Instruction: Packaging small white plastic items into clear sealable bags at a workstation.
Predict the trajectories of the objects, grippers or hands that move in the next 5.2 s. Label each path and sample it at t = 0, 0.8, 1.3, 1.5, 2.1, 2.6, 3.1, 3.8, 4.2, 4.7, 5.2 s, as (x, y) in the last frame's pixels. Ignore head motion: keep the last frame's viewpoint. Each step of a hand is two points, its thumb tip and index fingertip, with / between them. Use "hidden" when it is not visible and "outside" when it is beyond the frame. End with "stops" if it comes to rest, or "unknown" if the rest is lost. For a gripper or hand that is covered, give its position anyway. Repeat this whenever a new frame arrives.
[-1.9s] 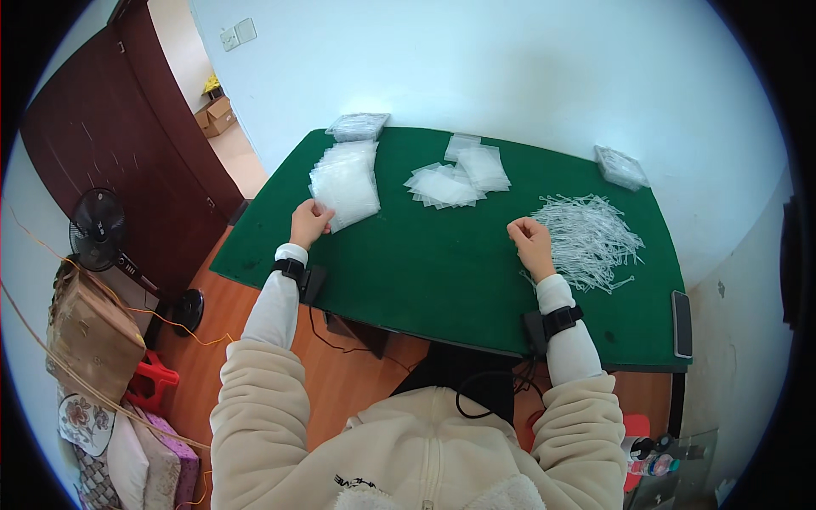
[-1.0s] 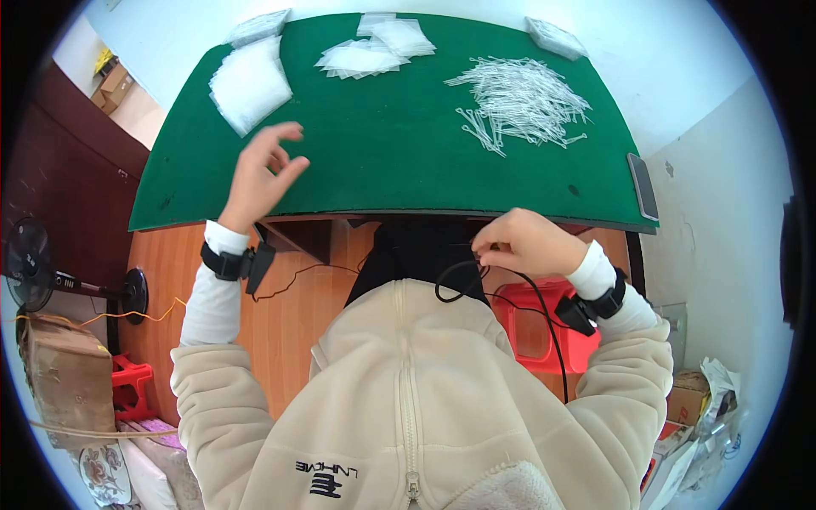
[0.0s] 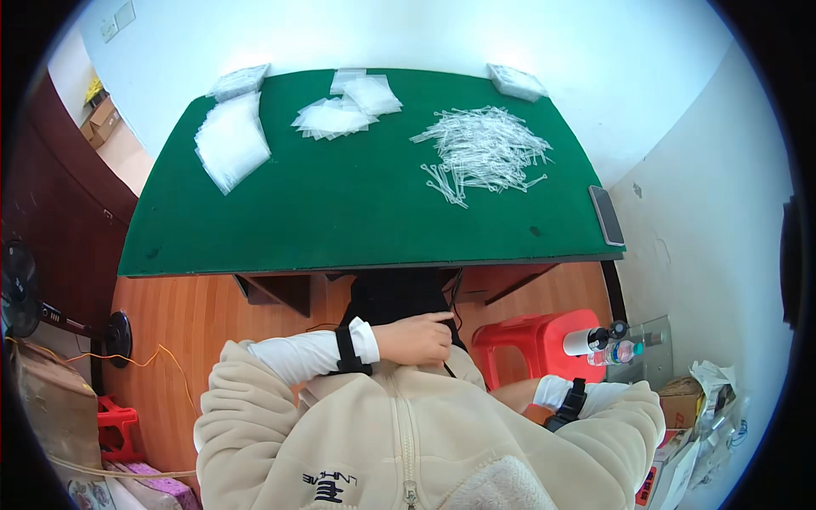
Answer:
black cable: (453, 367) (469, 360) (461, 358) stops
left hand: (440, 361)/(437, 356) (436, 342)/(439, 341) (442, 344)/(441, 342) (441, 339)/(443, 338) (342, 282)/(348, 278) (293, 234)/(296, 223) (291, 225)/(295, 207) (294, 278)/(297, 224) (295, 283)/(299, 227) (286, 284)/(291, 224) (262, 285)/(278, 264)
right hand: (491, 412)/(484, 412) (465, 394)/(461, 388) (472, 366)/(471, 361) (472, 363)/(473, 359) (466, 353)/(470, 351) (490, 328)/(491, 325) (503, 243)/(506, 245) (503, 245)/(515, 260) (508, 252)/(522, 268) (469, 411)/(475, 409) (431, 392)/(438, 385)

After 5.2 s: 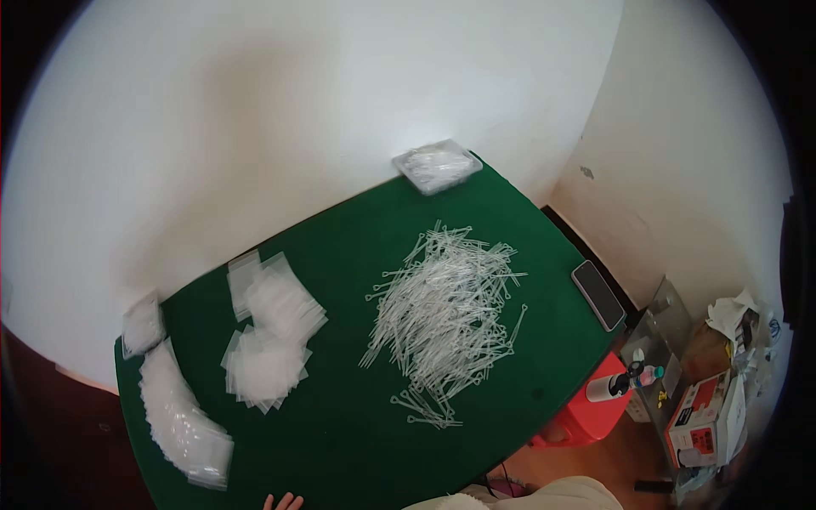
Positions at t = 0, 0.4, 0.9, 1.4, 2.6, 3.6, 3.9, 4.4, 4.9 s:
left hand: outside outside outside/(290, 503) outside outside/(252, 506) outside/(258, 508) outside stops
right hand: (486, 484)/(488, 474) (486, 491)/(487, 479) (498, 487)/(494, 473) (522, 474)/(528, 463) (396, 432)/(424, 418) (397, 444)/(421, 428) (395, 461)/(415, 443) unknown

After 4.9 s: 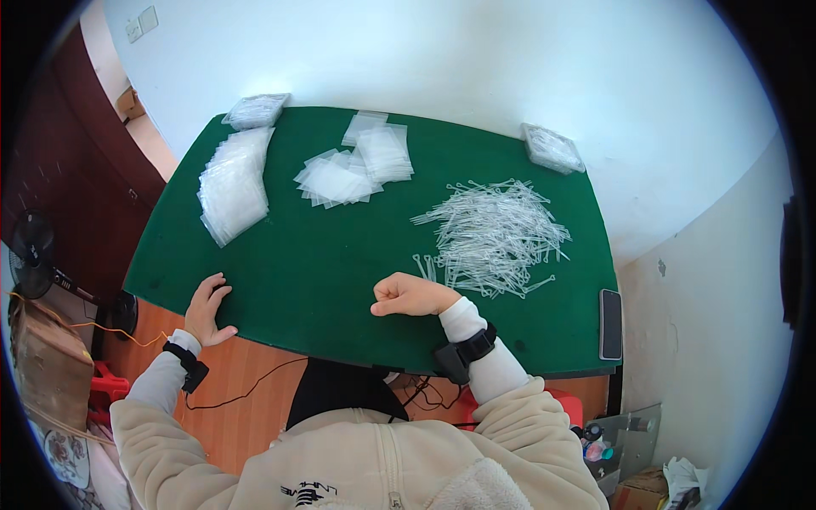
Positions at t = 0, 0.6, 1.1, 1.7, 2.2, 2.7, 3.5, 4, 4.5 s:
small bunch of white plastic loop pins: hidden hidden hidden hidden hidden (466, 216) (375, 236) (352, 212) (365, 224)
left hand: (238, 331)/(226, 289) (236, 326)/(224, 284) (294, 259)/(295, 236) (361, 214)/(366, 211) (365, 230)/(367, 226) unknown
right hand: (373, 310)/(399, 307) (373, 303)/(400, 299) (458, 268)/(474, 264) (428, 258)/(444, 256) (459, 228)/(464, 229) (465, 210)/(466, 210) (382, 231)/(382, 219) (433, 216)/(432, 212) (439, 226)/(438, 226)

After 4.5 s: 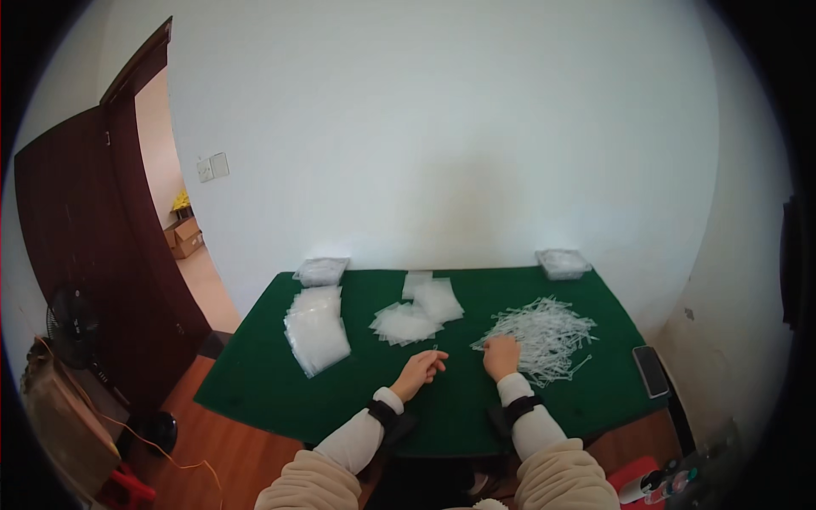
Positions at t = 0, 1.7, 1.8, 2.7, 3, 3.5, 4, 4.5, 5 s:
small bunch of white plastic loop pins: (433, 353) (439, 351) (437, 351) (432, 355) (436, 354) (445, 360) (445, 360) (419, 345) (436, 355)
white plastic loop pins: (481, 346) (463, 336) (460, 338) (449, 352) (449, 363) (451, 359) (446, 360) (419, 345) (436, 355)
white plastic loop pin: hidden hidden hidden hidden hidden hidden hidden (481, 351) (462, 349)
left hand: (436, 353)/(446, 357) (440, 355)/(449, 357) (439, 356)/(449, 358) (434, 356)/(443, 360) (435, 353)/(444, 360) (443, 359)/(455, 368) (443, 360)/(454, 368) (420, 348)/(432, 347) (433, 357)/(444, 364)
right hand: (489, 350)/(488, 350) (468, 342)/(467, 330) (465, 344)/(463, 331) (454, 356)/(453, 340) (448, 357)/(448, 344) (449, 359)/(449, 347) (448, 358)/(447, 350) (487, 351)/(488, 351) (463, 350)/(462, 349)

